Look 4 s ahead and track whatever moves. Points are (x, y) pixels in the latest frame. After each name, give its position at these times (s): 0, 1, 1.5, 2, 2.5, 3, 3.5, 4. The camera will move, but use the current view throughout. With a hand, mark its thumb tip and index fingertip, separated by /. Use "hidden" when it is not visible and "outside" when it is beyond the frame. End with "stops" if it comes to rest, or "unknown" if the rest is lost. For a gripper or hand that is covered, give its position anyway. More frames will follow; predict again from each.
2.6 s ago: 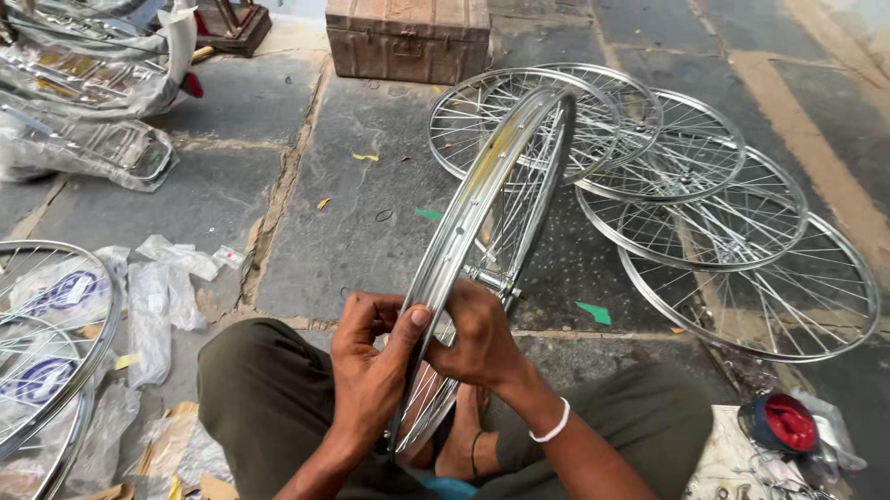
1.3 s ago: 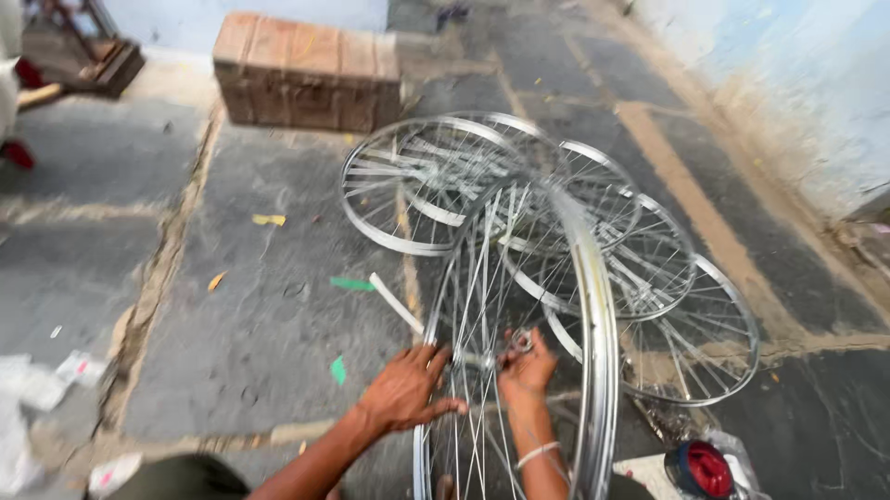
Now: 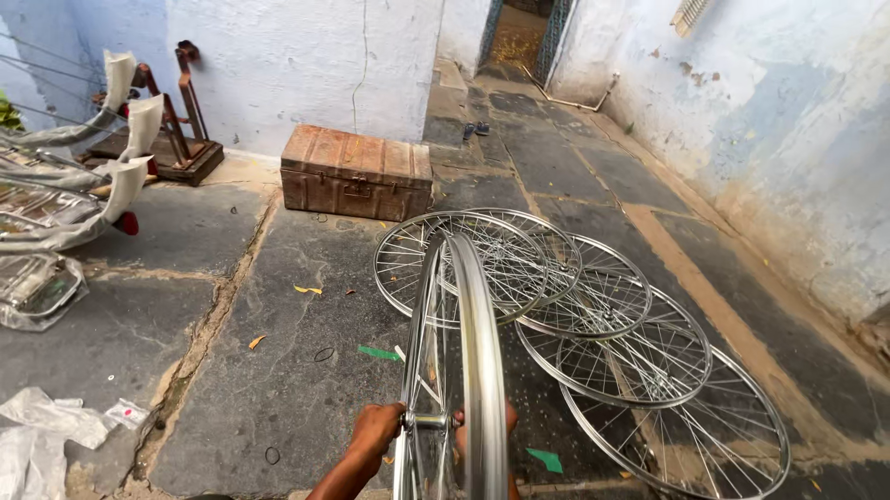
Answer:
chrome spoked bicycle wheel: (442, 421) (443, 434) (432, 406) (410, 301) (256, 241) (383, 280) stops
small round metal spoke wrench: hidden hidden (481, 400) (553, 423) (482, 442) (426, 457) hidden hidden
left hand: (401, 403)/(398, 428) (401, 417)/(398, 440) (394, 374)/(401, 369) (425, 270)/(407, 245) (240, 279)/(228, 286) (163, 487)/(163, 481) outside outside
right hand: (488, 395)/(476, 389) (484, 387)/(477, 374) (494, 385)/(483, 397) (571, 411)/(553, 421) (441, 446)/(426, 464) (419, 434)/(410, 449) (373, 433)/(367, 446) (360, 445)/(360, 455)

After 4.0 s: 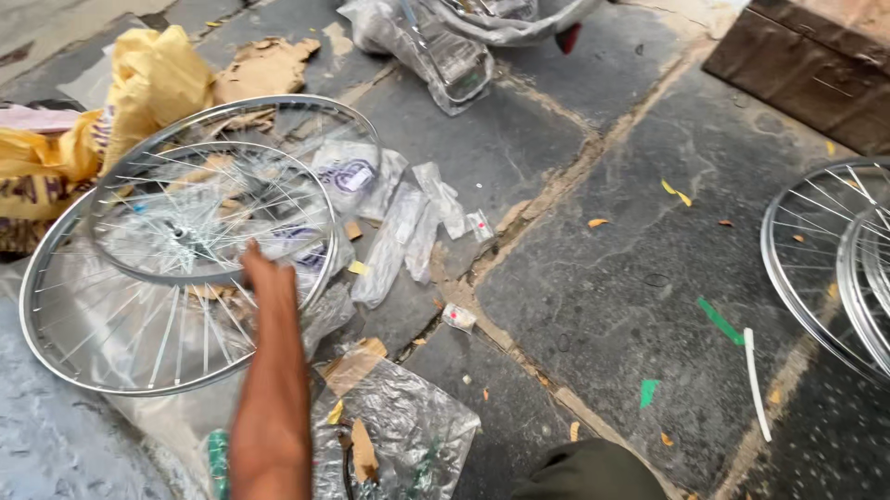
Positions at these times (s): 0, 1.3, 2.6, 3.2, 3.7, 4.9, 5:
chrome spoked bicycle wheel: (234, 187) outside outside outside outside outside outside
left hand: (247, 211)/(249, 214) outside outside outside outside outside outside
right hand: (619, 398)/(611, 403) outside outside outside outside outside outside

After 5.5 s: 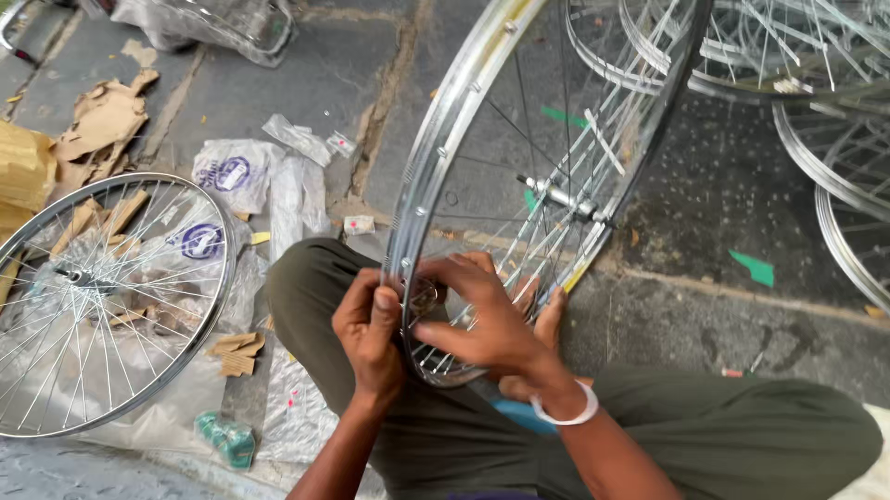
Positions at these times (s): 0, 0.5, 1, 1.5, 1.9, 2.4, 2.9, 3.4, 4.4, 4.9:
small round metal spoke wrench: (426, 293) (428, 296) (430, 287) (425, 294) (451, 277) (426, 292) stops
left hand: (386, 287)/(402, 288) (396, 289)/(409, 286) (399, 290)/(412, 285) (396, 284)/(404, 282) (397, 249)/(410, 273) (391, 283)/(397, 284) (387, 279)/(394, 273) (395, 286)/(402, 282) (397, 280)/(417, 291) (400, 290)/(421, 286)
right hand: (435, 325)/(425, 273) (436, 320)/(432, 271) (440, 306)/(439, 262) (428, 322)/(419, 273) (450, 301)/(454, 278) (429, 311)/(429, 278) (427, 323)/(422, 257) (430, 305)/(434, 268) (450, 314)/(452, 267) (444, 315)/(435, 294)

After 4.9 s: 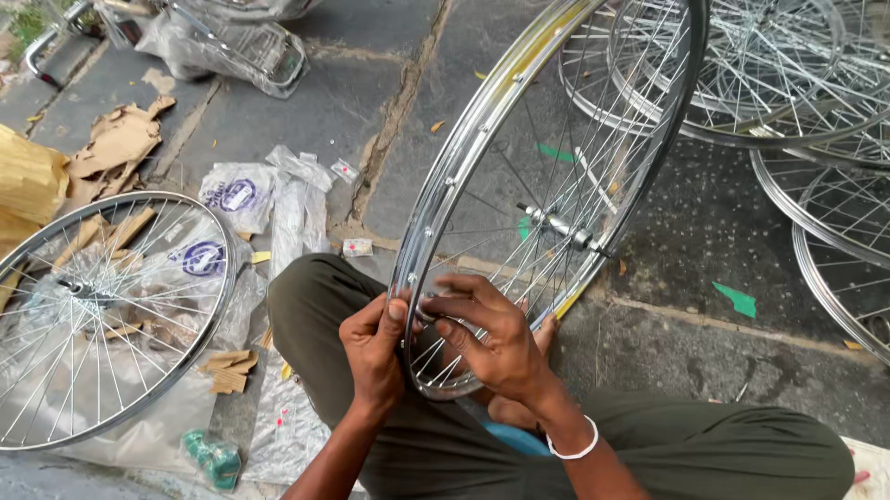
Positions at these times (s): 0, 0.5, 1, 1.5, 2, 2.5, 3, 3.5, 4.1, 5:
left hand: (396, 304)/(416, 301) (399, 310)/(407, 308) (399, 306)/(409, 305) (409, 308)/(415, 305) (382, 272)/(406, 283) (397, 296)/(406, 305) (395, 290)/(401, 288) (396, 293)/(407, 291) (401, 294)/(403, 291) (403, 296)/(408, 297)
right hand: (439, 330)/(431, 308) (428, 336)/(435, 288) (444, 330)/(446, 295) (437, 331)/(446, 305) (441, 307)/(448, 285) (433, 323)/(431, 290) (430, 317)/(428, 279) (432, 308)/(439, 283) (435, 308)/(434, 286) (436, 319)/(438, 294)

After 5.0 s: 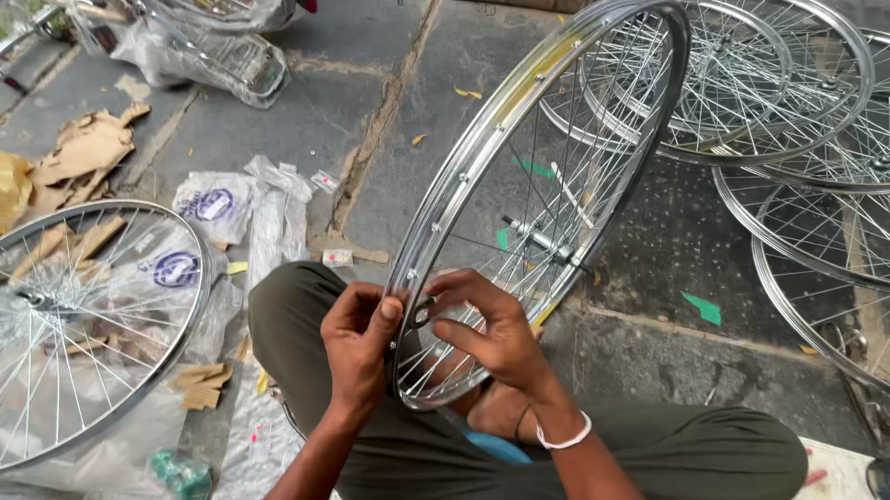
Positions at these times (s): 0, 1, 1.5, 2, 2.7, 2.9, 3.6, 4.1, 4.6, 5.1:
chrome spoked bicycle wheel: (538, 236) (534, 232) (541, 224) (543, 227) (558, 230) (561, 229) (560, 223) (560, 222) (536, 220) (510, 221)
small round metal spoke wrench: (420, 312) (421, 305) (427, 295) (476, 285) (418, 312) (420, 313) (422, 298) (427, 301) (449, 292) (414, 310)
left hand: (390, 298)/(394, 299) (395, 296)/(400, 288) (397, 294)/(404, 289) (402, 256)/(409, 286) (380, 300)/(390, 301) (384, 299)/(392, 302) (387, 296)/(397, 298) (393, 291)/(398, 292) (392, 291)/(402, 322) (379, 304)/(390, 309)
right hand: (423, 321)/(425, 296) (420, 321)/(425, 278) (428, 310)/(433, 272) (452, 293)/(475, 269) (416, 333)/(424, 298) (423, 338)/(417, 296) (428, 318)/(423, 292) (429, 332)/(420, 286) (450, 314)/(453, 286) (409, 336)/(408, 291)

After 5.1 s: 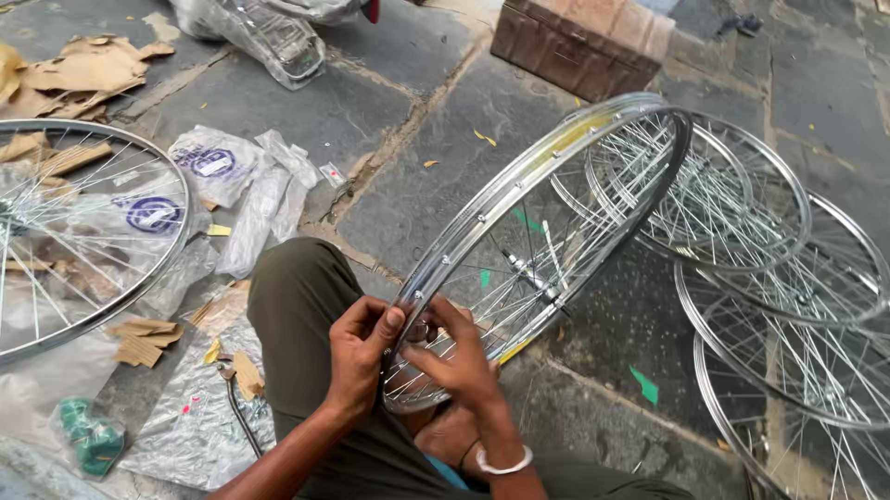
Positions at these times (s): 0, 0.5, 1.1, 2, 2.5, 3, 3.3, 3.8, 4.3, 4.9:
chrome spoked bicycle wheel: (533, 272) (531, 270) (534, 276) (553, 291) (556, 287) (558, 288) (554, 287) (551, 287) (551, 281) (542, 283)
small round metal spoke wrench: (423, 329) (428, 330) (423, 331) (435, 304) (439, 307) (436, 303) (432, 302) (434, 299) (435, 290) (443, 286)
left hand: (397, 314)/(401, 323) (400, 316)/(407, 316) (404, 320)/(408, 318) (406, 289)/(409, 302) (408, 285)/(411, 286) (416, 288)/(417, 286) (413, 291)/(412, 287) (409, 294)/(410, 299) (405, 284)/(411, 291) (421, 250)/(414, 286)
right hand: (412, 352)/(422, 310) (417, 338)/(430, 301) (418, 349)/(427, 314) (436, 328)/(448, 283) (436, 321)/(442, 301) (430, 313)/(452, 270) (429, 309)/(441, 279) (430, 324)/(438, 295) (424, 298)/(444, 281) (438, 307)/(448, 288)

